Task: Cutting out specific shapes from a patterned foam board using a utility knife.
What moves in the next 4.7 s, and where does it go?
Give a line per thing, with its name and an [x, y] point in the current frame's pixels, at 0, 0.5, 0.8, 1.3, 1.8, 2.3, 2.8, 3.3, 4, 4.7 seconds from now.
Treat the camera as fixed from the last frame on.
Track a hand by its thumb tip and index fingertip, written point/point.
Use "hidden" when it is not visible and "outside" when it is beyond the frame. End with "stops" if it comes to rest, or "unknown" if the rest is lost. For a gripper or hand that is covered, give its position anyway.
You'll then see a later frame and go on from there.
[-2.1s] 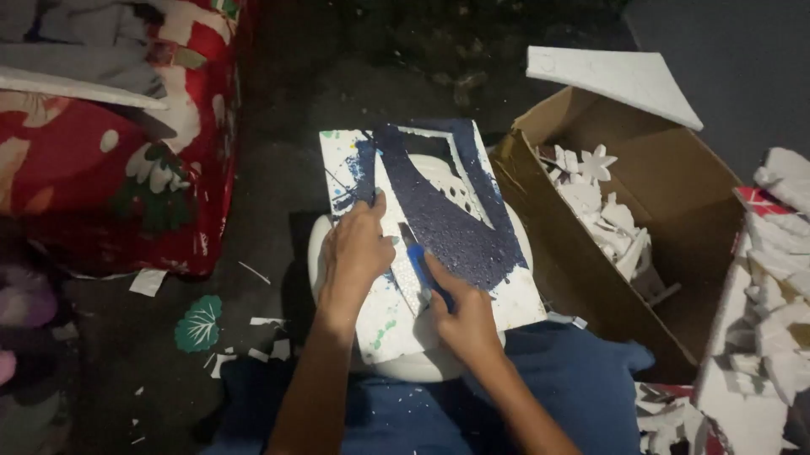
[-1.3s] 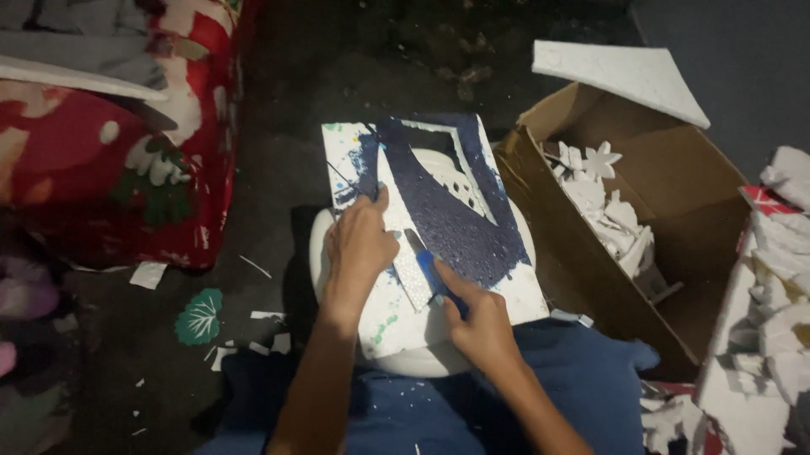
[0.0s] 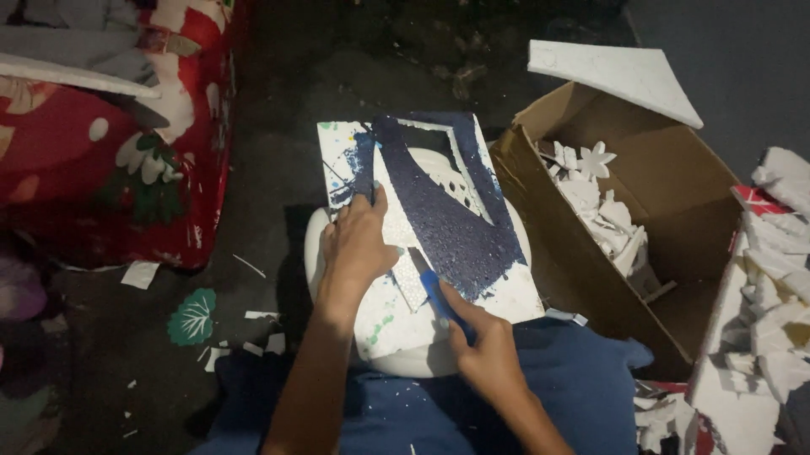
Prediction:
blue utility knife: [433, 288] [435, 292] [437, 298] [443, 314] [524, 321] [548, 311] [476, 256] [451, 236] [445, 238] [448, 250]
tapered white foam strip: [400, 234] [400, 235] [400, 234] [401, 234] [399, 241] [407, 223] [434, 270] stops
left hand: [379, 249]/[380, 190] [395, 258]/[379, 187] [390, 256]/[378, 187] [393, 257]/[378, 189] [371, 257]/[393, 196] [399, 244]/[405, 200] [421, 226]/[395, 189] [408, 235]/[411, 213] stops
right hand: [455, 333]/[445, 288] [456, 337]/[447, 295] [461, 345]/[448, 297] [471, 363]/[456, 315] [536, 375]/[543, 321] [553, 362]/[565, 306] [490, 300]/[489, 253] [464, 271]/[459, 239] [463, 274]/[455, 245] [463, 283]/[455, 250]

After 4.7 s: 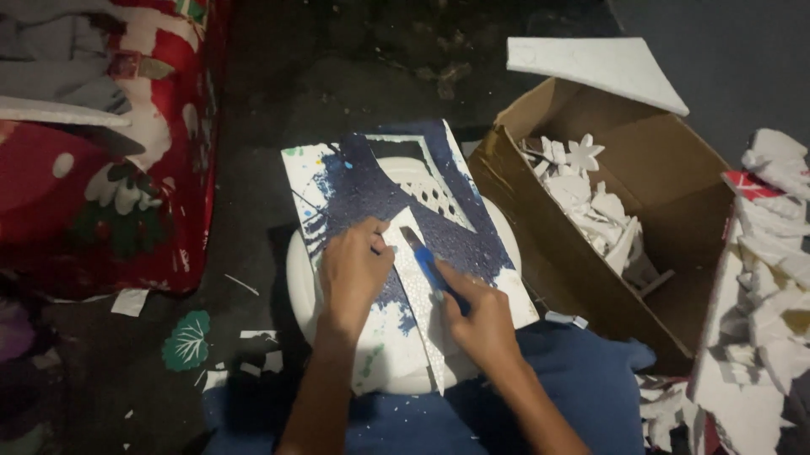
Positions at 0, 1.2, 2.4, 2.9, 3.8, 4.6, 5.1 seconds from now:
blue utility knife: [428, 264] [432, 279] [439, 308] [437, 308] [442, 328] [442, 335] [442, 344]
left hand: [385, 252]/[386, 230] [385, 251]/[383, 226] [380, 254]/[392, 220] [396, 263]/[392, 220] [408, 268]/[395, 219] [411, 276]/[395, 218] [408, 282]/[393, 218]
right hand: [445, 297]/[435, 264] [452, 320]/[443, 280] [462, 354]/[452, 309] [460, 359]/[449, 312] [464, 381]/[456, 331] [462, 386]/[455, 338] [462, 396]/[456, 347]

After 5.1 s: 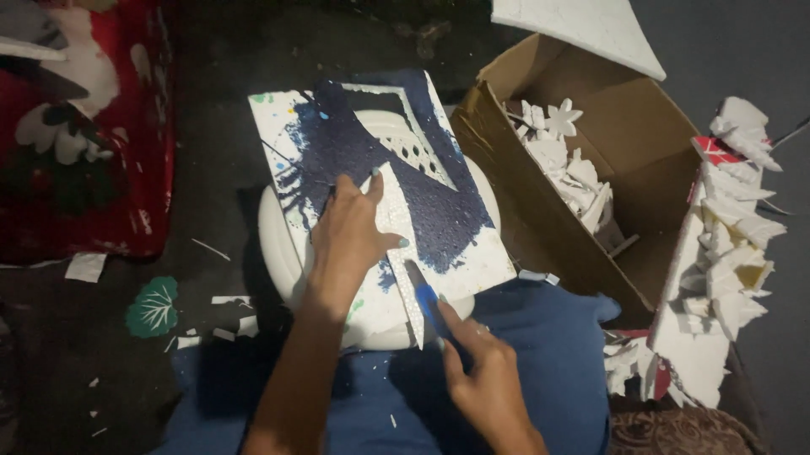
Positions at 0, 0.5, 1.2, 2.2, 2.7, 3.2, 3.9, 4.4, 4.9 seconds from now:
blue utility knife: [428, 302] [428, 308] [433, 301] [433, 315] [433, 291] [433, 298] [436, 313] [437, 319] [437, 323]
tapered white foam strip: [399, 234] [397, 234] [395, 227] [397, 228] [390, 210] stops
left hand: [392, 243]/[378, 176] [392, 242]/[377, 176] [391, 244]/[390, 181] [391, 245]/[392, 183] [391, 235]/[408, 210] [392, 262]/[413, 224] [395, 265]/[415, 222] [395, 263]/[415, 223] [400, 288]/[419, 220]
right hand: [448, 352]/[442, 305] [451, 360]/[443, 311] [455, 350]/[444, 298] [457, 371]/[446, 320] [463, 337]/[445, 288] [460, 344]/[446, 297] [460, 365]/[450, 319] [460, 377]/[452, 326] [460, 377]/[452, 328]

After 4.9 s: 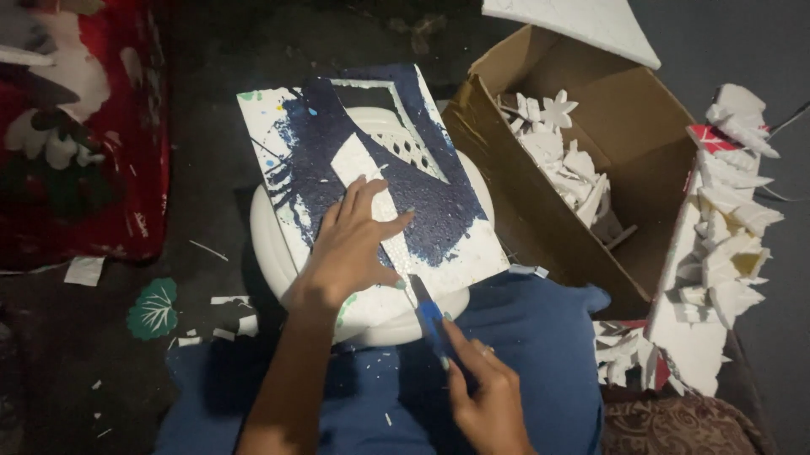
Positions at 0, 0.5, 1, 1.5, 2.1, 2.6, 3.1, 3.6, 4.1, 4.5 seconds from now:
blue utility knife: [432, 318] [431, 318] [433, 326] [429, 319] [437, 319] [436, 326] [430, 327] [430, 327] [444, 324] [448, 313]
right hand: [456, 372]/[447, 324] [452, 371]/[445, 324] [447, 380]/[444, 337] [444, 372]/[443, 326] [450, 374]/[450, 329] [453, 392]/[446, 343] [452, 395]/[438, 346] [452, 393]/[440, 346] [468, 389]/[456, 339] [469, 364]/[464, 320]

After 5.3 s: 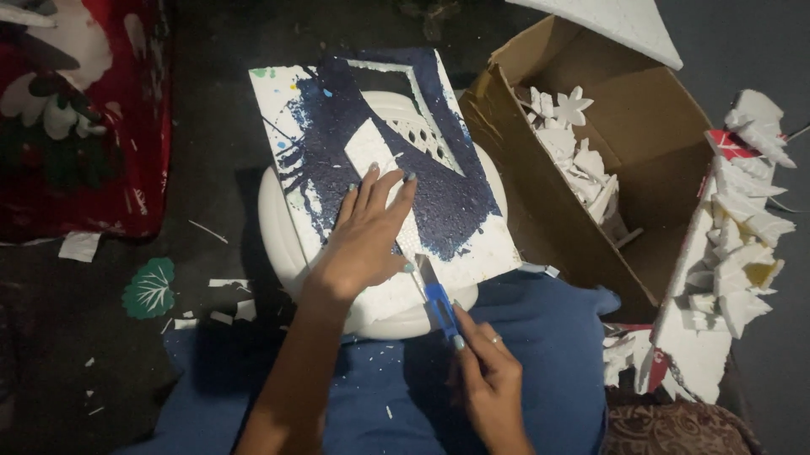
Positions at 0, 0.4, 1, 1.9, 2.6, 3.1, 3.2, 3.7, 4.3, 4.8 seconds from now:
blue utility knife: [439, 301] [450, 285] [439, 299] [442, 298] [441, 301] [441, 302] [453, 300] [447, 293] [433, 278] [434, 269]
left hand: [398, 260]/[408, 180] [400, 261]/[405, 173] [403, 263]/[407, 171] [401, 264]/[409, 173] [397, 259]/[408, 171] [398, 260]/[409, 169] [398, 260]/[407, 170] [364, 244]/[404, 177] [361, 237]/[404, 173] [365, 237]/[400, 167]
right hand: [461, 350]/[454, 308] [468, 335]/[465, 293] [460, 360]/[454, 307] [464, 354]/[457, 306] [464, 356]/[456, 309] [462, 349]/[457, 310] [470, 351]/[471, 309] [464, 350]/[462, 304] [453, 321]/[449, 280] [456, 313]/[453, 272]

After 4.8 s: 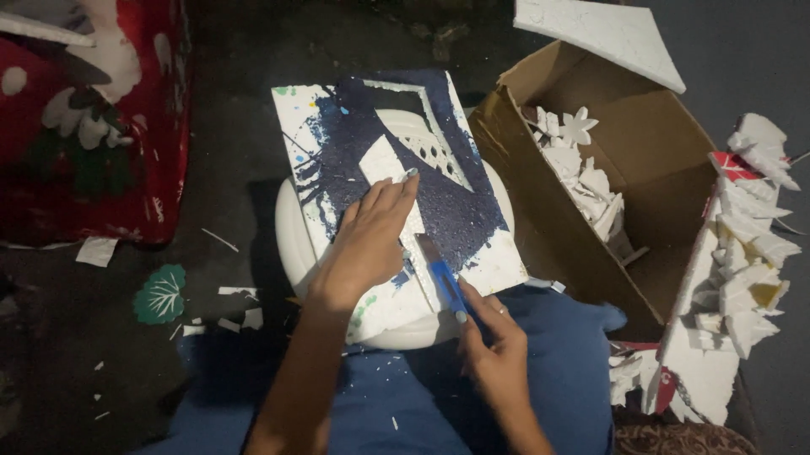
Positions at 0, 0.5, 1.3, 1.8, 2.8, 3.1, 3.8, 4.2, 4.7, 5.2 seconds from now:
blue utility knife: [443, 279] [439, 279] [454, 280] [446, 293] [449, 302] [448, 298] [443, 289] [449, 288] [437, 287] [433, 285]
right hand: [464, 323]/[461, 282] [464, 322]/[455, 279] [471, 330]/[469, 287] [467, 341]/[462, 299] [466, 358]/[463, 313] [471, 358]/[462, 310] [465, 347]/[455, 302] [469, 346]/[460, 300] [456, 346]/[447, 302] [454, 348]/[443, 296]

